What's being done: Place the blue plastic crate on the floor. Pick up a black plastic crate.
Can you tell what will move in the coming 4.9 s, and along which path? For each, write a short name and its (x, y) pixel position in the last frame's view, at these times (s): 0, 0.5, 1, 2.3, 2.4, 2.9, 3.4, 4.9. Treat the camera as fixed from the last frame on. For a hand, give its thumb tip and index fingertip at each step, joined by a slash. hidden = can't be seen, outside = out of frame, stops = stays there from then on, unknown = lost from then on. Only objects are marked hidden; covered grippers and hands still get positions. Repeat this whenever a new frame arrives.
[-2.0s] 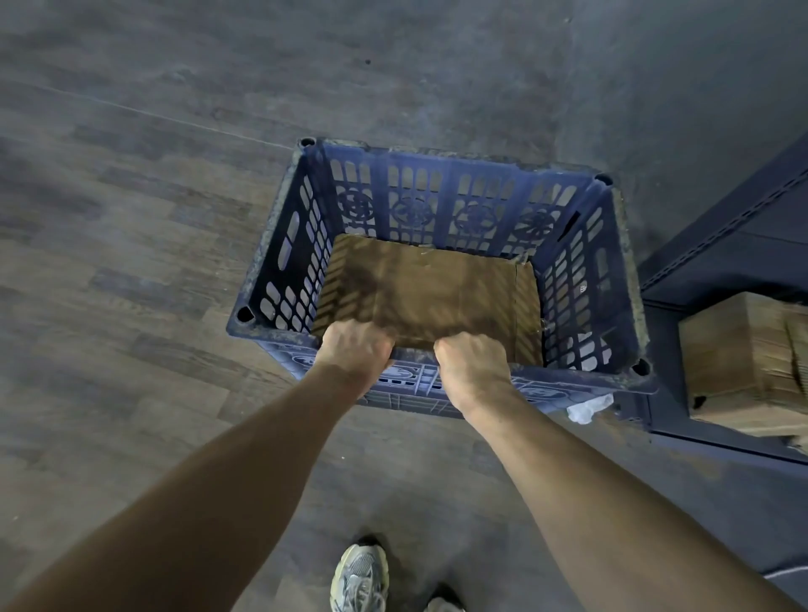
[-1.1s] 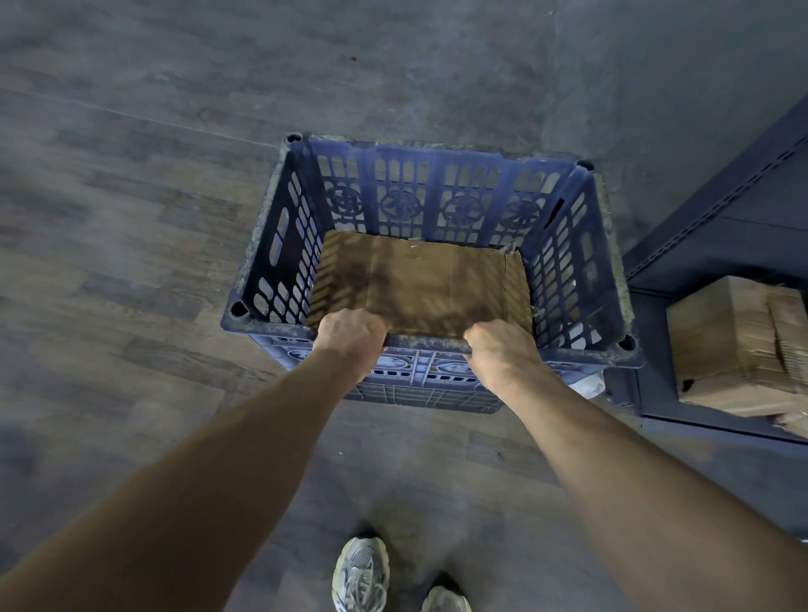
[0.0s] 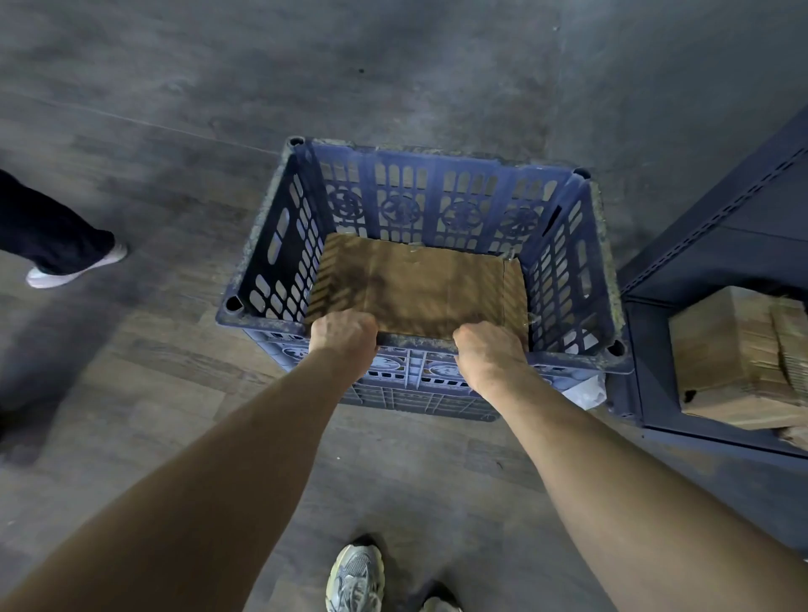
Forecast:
left hand: (371, 338)/(358, 330) (377, 348)/(364, 310) (375, 393)/(373, 342) unknown
right hand: (480, 351)/(464, 346) (466, 355)/(457, 342) (498, 399)/(472, 374) unknown

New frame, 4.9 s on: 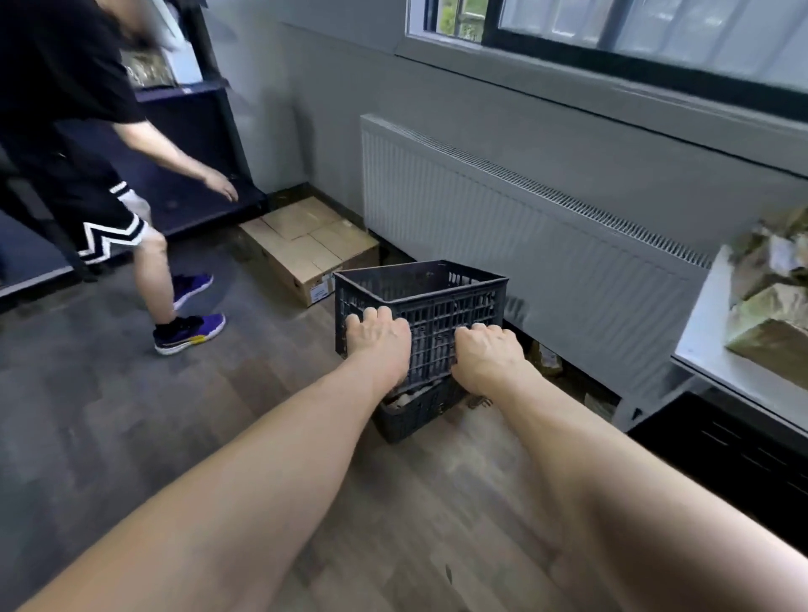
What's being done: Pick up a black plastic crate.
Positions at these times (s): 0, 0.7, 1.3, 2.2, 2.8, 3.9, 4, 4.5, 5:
black plastic crate with oval holes: (420, 322) (420, 322) (420, 322) (421, 314) (415, 328) outside outside hidden hidden
left hand: (400, 354)/(395, 323) (443, 284)/(436, 274) (439, 295)/(434, 294) (427, 313)/(430, 310) (409, 325)/(407, 323) outside outside unknown
right hand: (459, 355)/(461, 341) (477, 274)/(474, 268) (460, 285)/(456, 281) (451, 299)/(448, 303) (432, 318)/(430, 317) outside outside unknown

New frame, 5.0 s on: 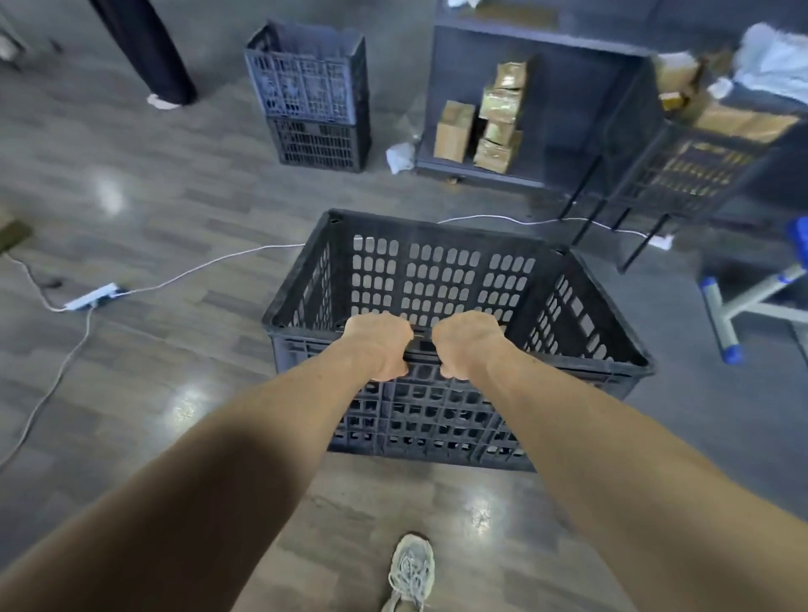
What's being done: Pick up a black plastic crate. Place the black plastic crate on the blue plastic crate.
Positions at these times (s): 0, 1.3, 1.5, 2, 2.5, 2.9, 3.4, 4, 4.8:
black plastic crate with oval holes: (448, 338) (280, 131) (279, 108) (279, 55) (288, 8) outside outside outside (309, 8)
left hand: (404, 359)/(396, 351) (229, 97)/(225, 96) (229, 69)/(227, 69) (228, 7)/(226, 8) outside outside outside outside outside
right hand: (450, 349)/(444, 339) (252, 90)/(253, 90) (250, 66)/(252, 66) (245, 3)/(249, 4) outside outside outside outside outside

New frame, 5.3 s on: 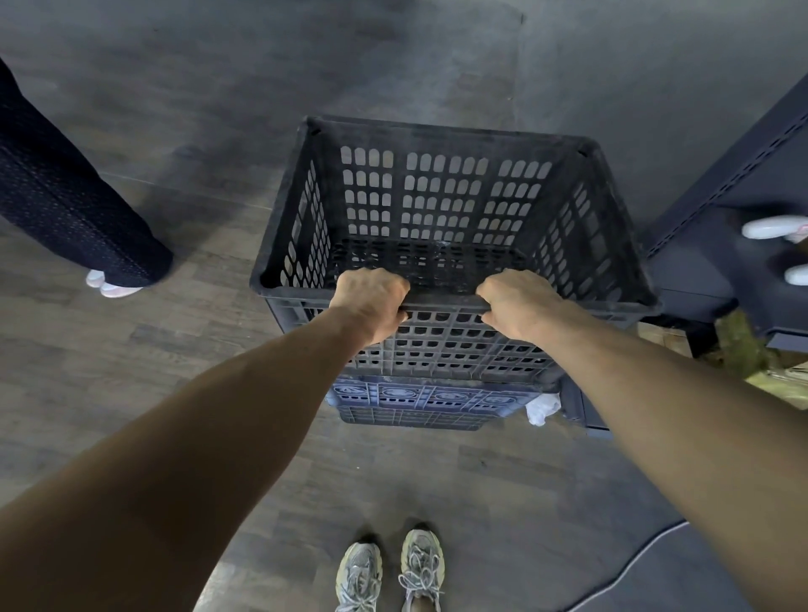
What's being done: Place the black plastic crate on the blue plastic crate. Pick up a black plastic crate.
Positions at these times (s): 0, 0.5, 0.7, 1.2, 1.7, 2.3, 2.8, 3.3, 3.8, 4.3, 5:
left hand: (410, 304)/(395, 291) (409, 314)/(395, 300) (408, 315)/(394, 301) (406, 318)/(393, 303) (480, 330)/(487, 296) outside unknown
right hand: (496, 306)/(490, 301) (497, 318)/(492, 315) (497, 317)/(493, 317) (501, 318)/(490, 316) (557, 367)/(544, 324) outside unknown

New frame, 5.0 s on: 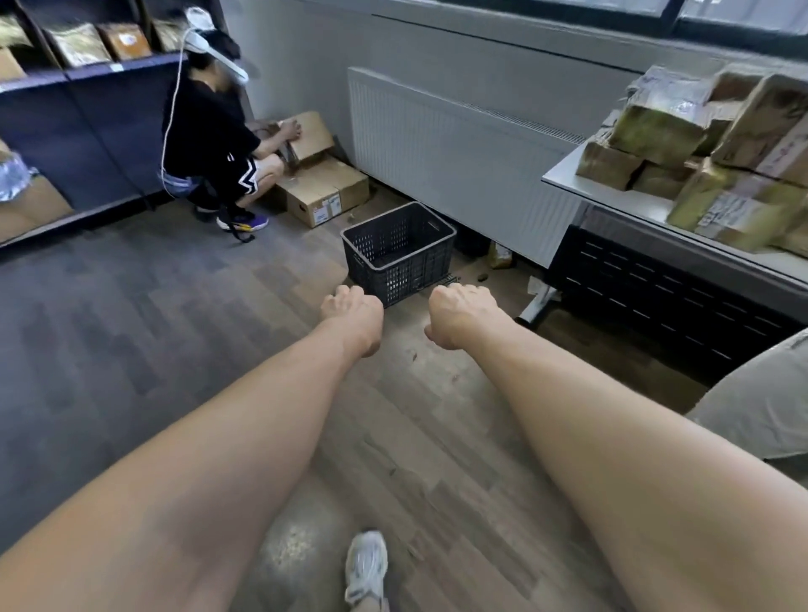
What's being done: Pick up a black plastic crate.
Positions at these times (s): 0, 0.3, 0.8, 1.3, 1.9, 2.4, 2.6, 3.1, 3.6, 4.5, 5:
gray-black plastic crate with narrow slots: (399, 250) (399, 250) (399, 250) (399, 250) (399, 250) (399, 250) (399, 250) (397, 251) (393, 244) (368, 246) (323, 236)
left hand: (370, 330)/(363, 303) (383, 263)/(376, 245) (391, 205)/(385, 195) (405, 191)/(400, 188) (406, 210)/(402, 209) (412, 251)/(408, 250) (412, 261)/(407, 261) (403, 262)/(407, 265) (391, 246)/(391, 246) (364, 222)/(355, 224) (326, 208)/(316, 212)
right hand: (436, 320)/(438, 309) (429, 257)/(433, 248) (418, 199)/(425, 191) (429, 182)/(430, 180) (422, 199)/(420, 197) (425, 236)/(423, 237) (424, 249)/(421, 249) (422, 252)/(421, 256) (410, 236)/(407, 240) (374, 209)/(369, 212) (329, 191)/(327, 184)

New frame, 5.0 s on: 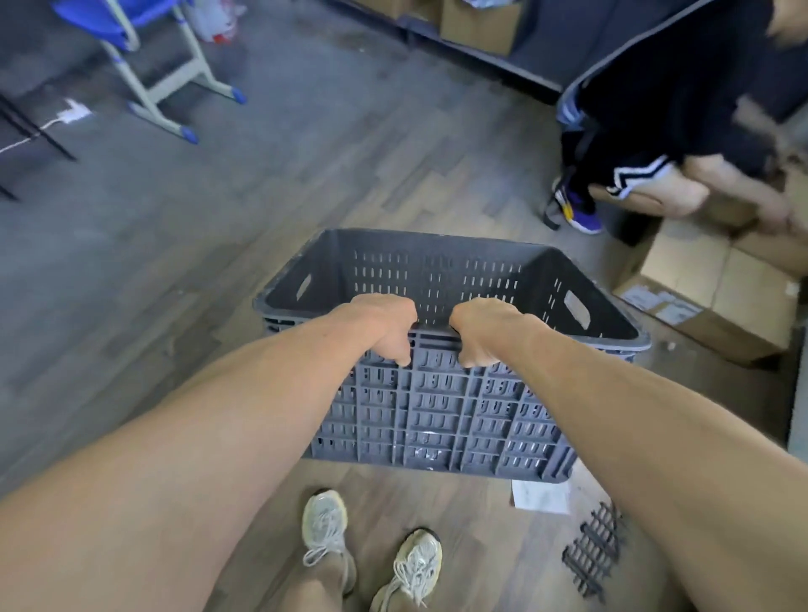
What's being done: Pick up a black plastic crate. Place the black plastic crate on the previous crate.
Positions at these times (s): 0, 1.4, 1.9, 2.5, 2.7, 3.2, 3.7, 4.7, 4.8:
gray-black plastic crate with narrow slots: (444, 353) outside outside outside outside outside hidden hidden hidden
left hand: (410, 360)/(397, 343) outside outside outside outside unknown
right hand: (474, 348)/(473, 342) outside outside outside outside outside unknown

